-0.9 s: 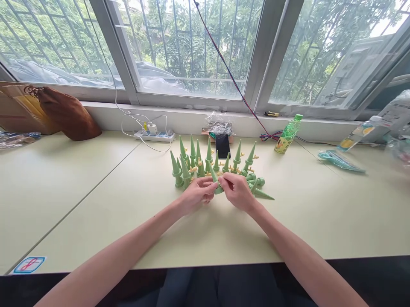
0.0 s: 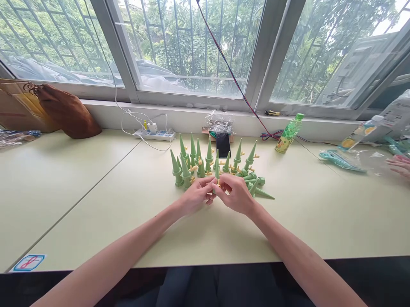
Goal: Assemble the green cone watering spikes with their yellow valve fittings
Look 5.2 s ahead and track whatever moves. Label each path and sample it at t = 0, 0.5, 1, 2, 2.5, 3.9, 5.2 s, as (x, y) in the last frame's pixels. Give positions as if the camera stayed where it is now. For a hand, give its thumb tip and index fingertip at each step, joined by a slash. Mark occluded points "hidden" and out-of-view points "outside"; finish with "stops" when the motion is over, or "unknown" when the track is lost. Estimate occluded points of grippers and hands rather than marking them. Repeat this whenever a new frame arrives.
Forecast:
green cone watering spike: (217, 175) (217, 175) (212, 176) (207, 180) (207, 180) (204, 176) (206, 176)
left hand: (220, 182)/(216, 191) (221, 182)/(218, 191) (217, 178)/(212, 181) (213, 185)/(212, 179) (213, 185)/(212, 180) (213, 178)/(211, 175) (213, 177)/(212, 175)
right hand: (215, 186)/(227, 191) (215, 186)/(226, 192) (227, 171)/(224, 176) (224, 182)/(219, 187) (227, 182)/(221, 185) (224, 171)/(219, 175) (219, 176)/(216, 178)

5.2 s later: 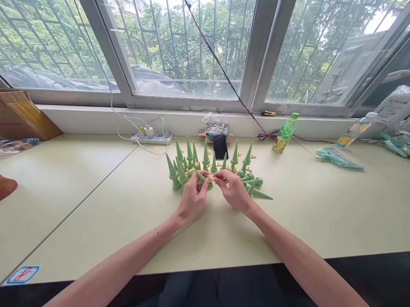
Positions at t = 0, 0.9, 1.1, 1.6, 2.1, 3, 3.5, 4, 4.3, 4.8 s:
right hand: (216, 178)/(213, 180) (216, 179)/(215, 182) (216, 178)/(214, 181) (216, 175)/(221, 187) (214, 178)/(219, 189) (213, 180)/(219, 192) (214, 181)/(217, 189) (213, 183)/(211, 183) (216, 183)/(217, 190) (213, 184)/(210, 184)

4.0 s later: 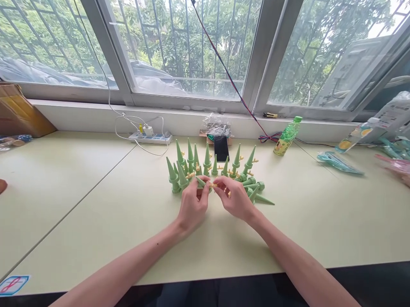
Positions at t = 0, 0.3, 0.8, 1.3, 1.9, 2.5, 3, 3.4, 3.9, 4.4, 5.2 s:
green cone watering spike: (202, 183) (203, 184) (204, 181) (206, 182) (206, 184) (204, 184) (206, 185) (206, 184) (207, 185) (210, 189) (205, 185)
yellow valve fitting: (213, 185) (213, 188) (213, 186) (213, 187) (214, 187) (213, 188) (214, 188) (215, 187) (215, 189) (218, 196) (212, 188)
left hand: (211, 185)/(210, 184) (212, 188)/(212, 186) (208, 186)/(207, 184) (209, 187)/(208, 185) (213, 190)/(212, 188) (212, 187)/(211, 187) (212, 190)/(213, 188) (213, 190)/(213, 186) (217, 190)/(215, 182) (215, 196)/(218, 185) (210, 188)/(213, 184)
right hand: (215, 187)/(213, 187) (217, 187)/(219, 194) (214, 188)/(212, 188) (215, 187)/(216, 193) (218, 185)/(226, 198) (217, 187)/(218, 191) (218, 186)/(219, 192) (219, 185)/(220, 192) (217, 186)/(224, 195) (218, 186)/(223, 198) (232, 171)/(235, 185)

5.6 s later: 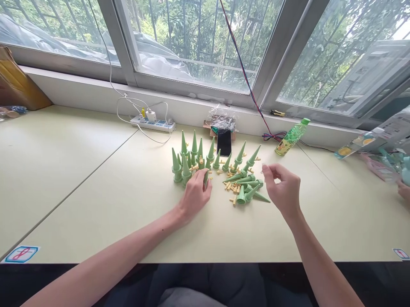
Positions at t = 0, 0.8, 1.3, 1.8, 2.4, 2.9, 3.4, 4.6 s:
green cone watering spike: (251, 194) (249, 195) (252, 185) (223, 185) (220, 186) stops
left hand: (210, 180)/(211, 173) (216, 191)/(219, 188) (215, 190)/(216, 186) (226, 194)/(225, 183) (225, 185)/(227, 184) (223, 184)/(224, 188) (225, 184)/(224, 189) (226, 185)/(224, 191)
right hand: (264, 166)/(263, 176) (252, 187)/(252, 190) (256, 173)/(263, 188) (223, 170)/(233, 182) (230, 171)/(231, 183) (230, 174)/(224, 172) (236, 176)/(228, 177) (227, 179)/(223, 178)

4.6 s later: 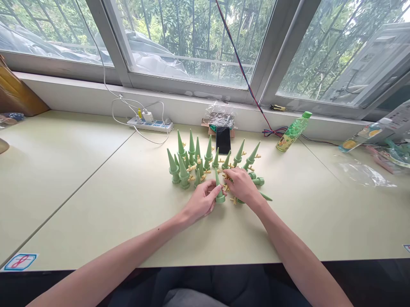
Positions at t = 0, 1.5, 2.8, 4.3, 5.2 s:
green cone watering spike: (219, 188) (217, 185) (211, 179) (210, 181) (208, 178)
left hand: (225, 185)/(223, 191) (222, 183)/(223, 187) (216, 180)/(215, 180) (213, 185)/(214, 184) (210, 181)/(214, 177)
right hand: (227, 178)/(223, 177) (226, 177)/(219, 178) (225, 177)/(222, 180) (221, 182)/(222, 190) (215, 189)/(216, 193)

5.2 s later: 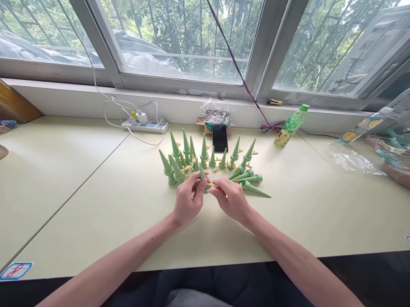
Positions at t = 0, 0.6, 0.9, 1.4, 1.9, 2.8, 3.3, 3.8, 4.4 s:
green cone watering spike: (204, 178) (210, 185) (206, 180) (206, 182) (209, 184) (209, 183) (217, 179) (214, 187) (213, 184)
yellow valve fitting: (212, 185) (216, 186) (212, 182) (212, 185) (214, 186) (215, 184) (223, 176) (220, 180) (220, 185)
left hand: (206, 181)/(209, 176) (210, 190)/(213, 187) (209, 184)/(210, 181) (209, 187)/(211, 183) (210, 190)/(212, 187) (211, 190)/(214, 185) (209, 184)/(212, 177) (213, 181)/(214, 177) (212, 190)/(215, 189)
right hand: (211, 189)/(212, 193) (218, 181)/(224, 197) (215, 182)/(215, 186) (217, 183)/(220, 193) (217, 183)/(228, 194) (217, 181)/(225, 194) (226, 173)/(229, 185) (223, 178)/(226, 188) (219, 178)/(228, 192)

